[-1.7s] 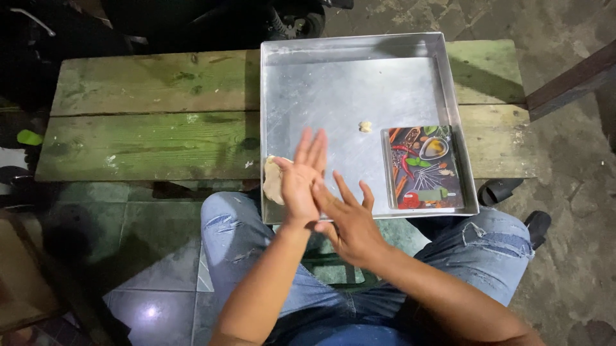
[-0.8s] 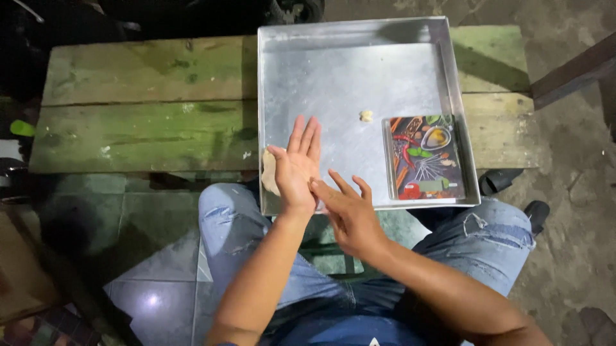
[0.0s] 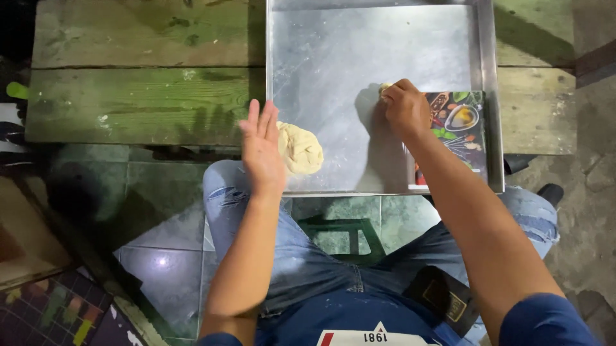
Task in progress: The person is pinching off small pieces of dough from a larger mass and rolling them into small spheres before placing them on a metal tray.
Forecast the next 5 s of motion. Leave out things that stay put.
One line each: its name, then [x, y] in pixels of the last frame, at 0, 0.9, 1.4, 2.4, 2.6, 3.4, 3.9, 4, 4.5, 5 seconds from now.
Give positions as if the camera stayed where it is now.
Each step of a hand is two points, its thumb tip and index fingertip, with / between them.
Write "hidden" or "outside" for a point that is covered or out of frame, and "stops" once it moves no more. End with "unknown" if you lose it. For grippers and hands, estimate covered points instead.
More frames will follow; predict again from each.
small dough piece: hidden hidden hidden [371, 142] [361, 150] [359, 156] [379, 154] [406, 138] [442, 128] [442, 128]
left hand: [241, 124]/[254, 102] [308, 169]/[315, 138] [309, 165]/[315, 141] [331, 166]/[330, 130] [357, 162]/[359, 147] [356, 158]/[360, 155] [326, 142]/[328, 139] [310, 136]/[311, 132] [299, 142]/[303, 136] [307, 142]/[305, 141]
right hand: [384, 98]/[385, 97] [319, 162]/[317, 150] [319, 163]/[322, 156] [373, 142]/[371, 135] [367, 149]/[363, 141] [358, 155]/[356, 153] [377, 148]/[372, 156] [403, 136]/[400, 138] [471, 122]/[471, 115] [463, 128]/[468, 119]

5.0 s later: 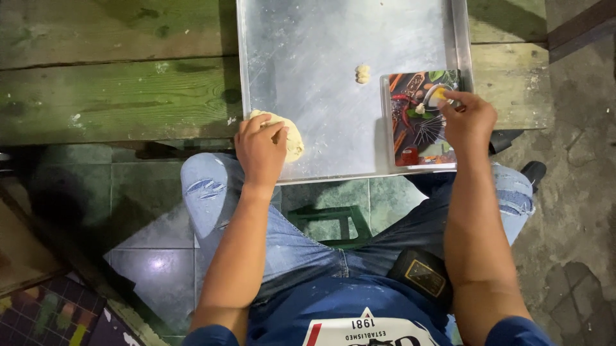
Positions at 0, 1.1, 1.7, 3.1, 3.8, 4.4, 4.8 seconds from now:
small dough piece: [420, 109] [408, 114] [362, 122] [341, 146] [337, 148] stops
left hand: [285, 129]/[282, 128] [334, 147]/[335, 138] [290, 127]/[284, 120] [336, 144]/[340, 141] [336, 147]/[335, 145] [344, 148]/[341, 139] [340, 144]/[337, 140]
right hand: [440, 108]/[445, 98] [399, 115]/[402, 111] [361, 125]/[360, 121] [341, 143]/[334, 145] [338, 146]/[339, 138] [336, 141]/[332, 152] [344, 129]/[328, 153]

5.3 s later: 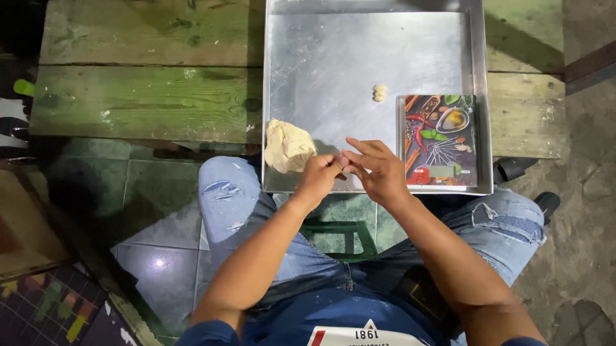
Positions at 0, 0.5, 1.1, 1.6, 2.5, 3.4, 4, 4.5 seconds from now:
left hand: [347, 155]/[350, 166] [346, 153]/[356, 159] [354, 160]/[361, 161] [350, 158]/[356, 163] [327, 131]/[357, 137] [318, 125]/[372, 118] [318, 130]/[374, 111] [316, 124]/[381, 114]
right hand: [343, 167]/[344, 154] [348, 161]/[344, 153] [356, 162]/[351, 158] [350, 163]/[346, 162] [340, 165]/[339, 155] [307, 226]/[302, 139] [327, 210]/[326, 117] [315, 218]/[326, 119]

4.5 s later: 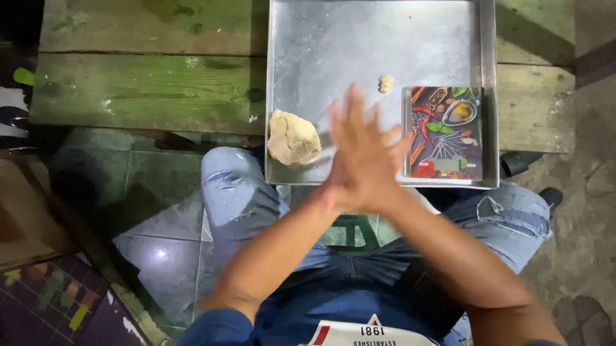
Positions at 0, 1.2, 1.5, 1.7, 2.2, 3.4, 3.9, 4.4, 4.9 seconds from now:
left hand: [319, 115]/[386, 106] [326, 178]/[355, 114] [343, 123]/[392, 113] [310, 107]/[384, 103] [321, 118]/[396, 121] [341, 143]/[393, 118] [329, 170]/[357, 108] [312, 107]/[381, 89] [313, 107]/[384, 87]
right hand: [319, 210]/[331, 109] [322, 228]/[325, 136] [334, 207]/[340, 109] [329, 231]/[320, 137] [338, 187]/[347, 103] [356, 149]/[384, 83] [353, 162]/[373, 125] [325, 234]/[325, 143] [345, 181]/[364, 90]

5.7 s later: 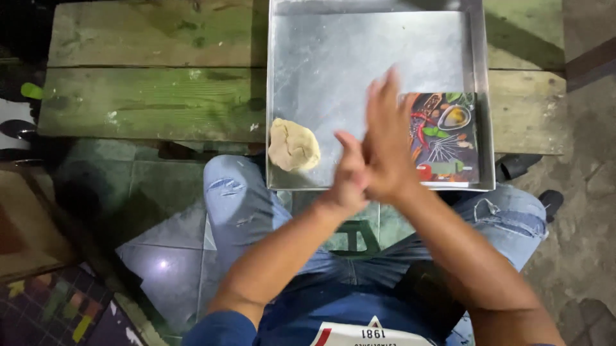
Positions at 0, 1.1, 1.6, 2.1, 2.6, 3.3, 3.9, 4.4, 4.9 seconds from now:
small dough piece: hidden hidden [342, 152] [345, 162] [382, 109] stops
left hand: [328, 121]/[386, 106] [320, 120]/[352, 91] [326, 115]/[372, 103] [332, 131]/[365, 117] [290, 129]/[318, 115] [311, 177]/[305, 128] [305, 168]/[311, 140] [311, 163]/[310, 138] [314, 165]/[311, 139]
right hand: [354, 200]/[367, 98] [349, 187]/[356, 99] [365, 150]/[363, 153] [349, 166]/[347, 160] [384, 111]/[383, 109] [336, 150]/[335, 140] [313, 164]/[315, 153] [343, 168]/[338, 161] [382, 125]/[379, 123]

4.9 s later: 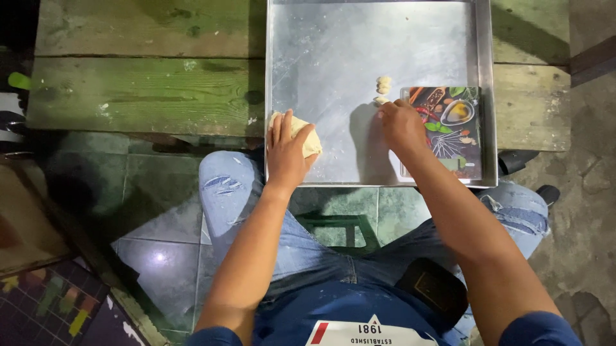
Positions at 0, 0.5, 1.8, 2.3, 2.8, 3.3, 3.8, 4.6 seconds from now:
small dough piece: hidden hidden [350, 151] [343, 157] [431, 122] [457, 119] stops
left hand: [314, 155]/[311, 128] [314, 156]/[311, 127] [343, 156]/[347, 148] [339, 158]/[344, 155] [298, 129]/[297, 125] [292, 139]/[295, 119] [284, 137]/[288, 110] [278, 135]/[282, 109]
right hand: [384, 114]/[381, 112] [384, 108]/[383, 105] [345, 156]/[347, 149] [348, 159]/[348, 157] [434, 117]/[431, 114] [476, 115]/[476, 112] [471, 122]/[475, 117] [461, 123]/[468, 117]

